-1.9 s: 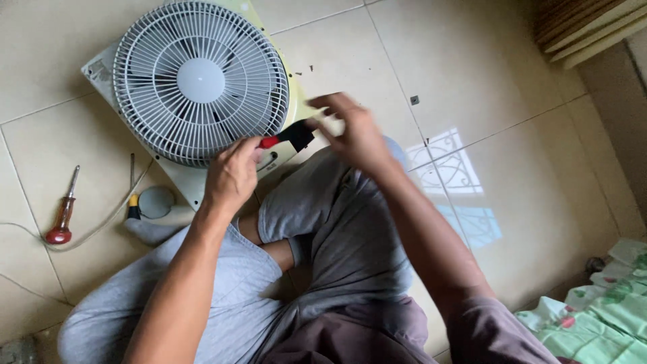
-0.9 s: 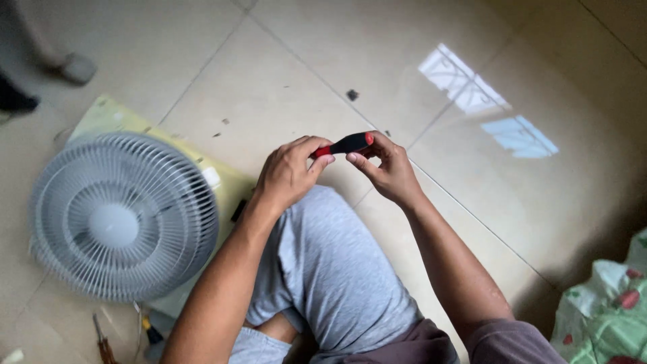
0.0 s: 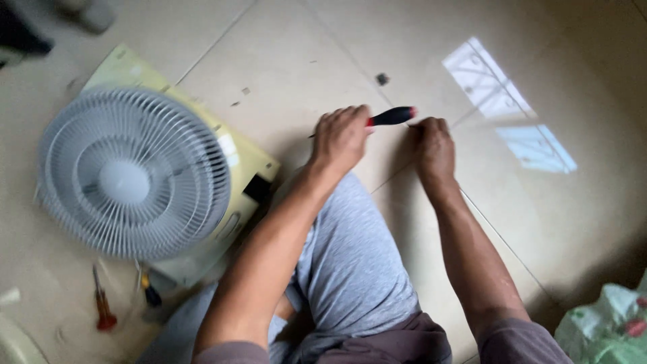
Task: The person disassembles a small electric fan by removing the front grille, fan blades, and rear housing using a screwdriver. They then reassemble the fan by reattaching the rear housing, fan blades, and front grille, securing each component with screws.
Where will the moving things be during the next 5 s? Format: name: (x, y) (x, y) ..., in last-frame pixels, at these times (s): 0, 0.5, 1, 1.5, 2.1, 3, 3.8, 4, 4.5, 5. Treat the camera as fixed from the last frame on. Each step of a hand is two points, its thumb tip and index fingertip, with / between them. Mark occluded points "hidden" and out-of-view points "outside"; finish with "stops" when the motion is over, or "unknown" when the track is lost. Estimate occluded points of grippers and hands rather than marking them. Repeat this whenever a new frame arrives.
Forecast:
red and black screwdriver: (376, 120) (278, 131) (195, 169) (178, 170) (178, 169) (176, 170) (184, 190) stops
electric fan with grey grille: (142, 180) (142, 180) (142, 180) (142, 180) (142, 180) (142, 180) (142, 180) (142, 180) (100, 174) (136, 159)
left hand: (371, 125)/(363, 121) (276, 141)/(269, 136) (196, 179)/(193, 176) (181, 180)/(178, 176) (183, 179)/(179, 178) (182, 180)/(182, 178) (198, 185)/(189, 184) stops
right hand: (417, 129)/(417, 126) (420, 128)/(433, 131) (269, 147)/(268, 139) (242, 168)/(244, 163) (236, 186)/(235, 183) (232, 183)/(235, 176) (243, 179)/(235, 177) (247, 177)/(244, 176) (240, 181)/(237, 183) (259, 168)/(263, 166)

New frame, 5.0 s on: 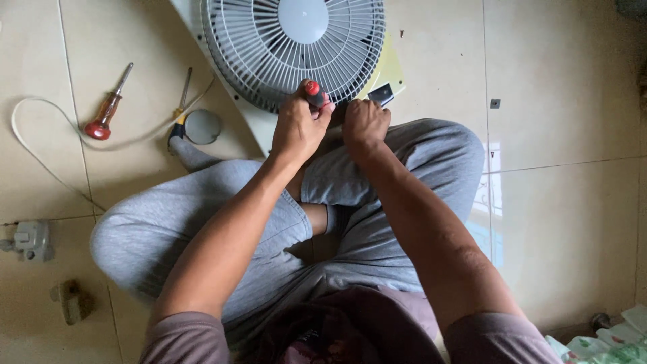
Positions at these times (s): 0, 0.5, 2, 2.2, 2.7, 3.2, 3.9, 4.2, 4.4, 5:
red and black screwdriver: (317, 97) (320, 82) (325, 58) (347, 44) (377, 28) (374, 29) (373, 28) (375, 28) (388, 26) (387, 29)
electric fan with grey grille: (297, 38) (275, 37) (248, 10) stops
left hand: (333, 104)/(322, 98) (338, 96)/(323, 93) (342, 65)/(336, 61) (360, 54)/(352, 47) (372, 37)/(376, 20) (375, 37)/(375, 21) (374, 38)/(374, 24) (376, 40)/(376, 25) (365, 57)/(365, 37) (343, 51)/(355, 16)
right hand: (353, 116)/(355, 116) (358, 99)/(359, 101) (351, 76)/(350, 74) (360, 72)/(364, 66) (385, 34)/outside (383, 30)/(386, 1) (382, 29)/(385, 0) (384, 28)/(386, 2) (388, 24)/outside (388, 27)/(390, 5)

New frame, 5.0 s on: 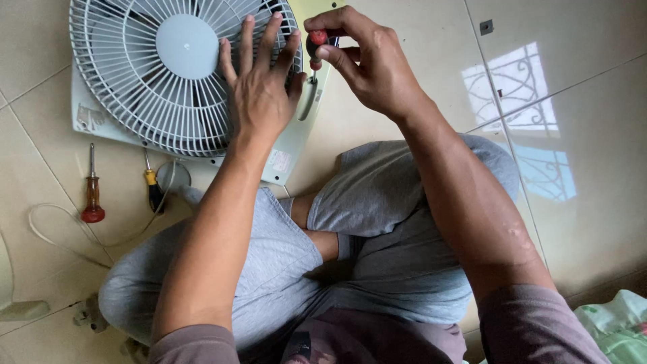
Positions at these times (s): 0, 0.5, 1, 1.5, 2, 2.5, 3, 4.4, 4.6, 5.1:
red and black screwdriver: (316, 52) (309, 61) (308, 64) (301, 71) (299, 73) (303, 79) (308, 83) (309, 68) stops
left hand: (300, 75)/(297, 35) (296, 76)/(291, 35) (292, 75)/(288, 35) (291, 76)/(286, 33) (293, 78)/(283, 34) (294, 81)/(285, 42) (295, 80)/(290, 41) (292, 79)/(288, 36) (294, 81)/(287, 49) (292, 83)/(288, 44)
right hand: (317, 49)/(310, 23) (312, 55)/(309, 29) (308, 67)/(315, 43) (297, 69)/(309, 45) (300, 77)/(300, 48) (302, 83)/(306, 48) (306, 77)/(310, 50) (305, 67)/(311, 41) (302, 62)/(287, 45) (303, 58)/(285, 40)

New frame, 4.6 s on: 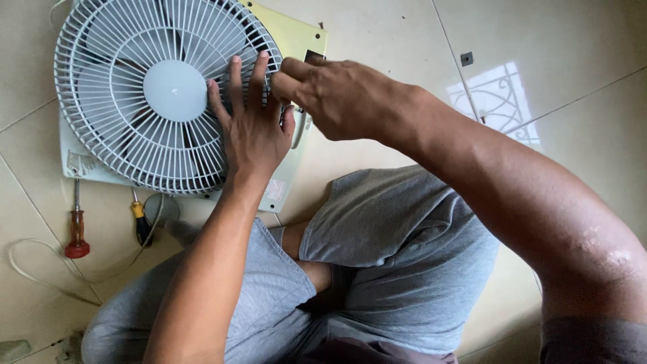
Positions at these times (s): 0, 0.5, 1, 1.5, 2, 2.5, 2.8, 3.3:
red and black screwdriver: (302, 101) (301, 101) (299, 100) (302, 118) (305, 109) (296, 104) (292, 102) (285, 98)
right hand: (298, 97)/(283, 80) (298, 91)/(280, 75) (294, 94)/(268, 70) (308, 113)/(301, 98) (310, 105)/(290, 76) (286, 115)/(267, 85) (305, 109)/(286, 72) (291, 105)/(291, 70)

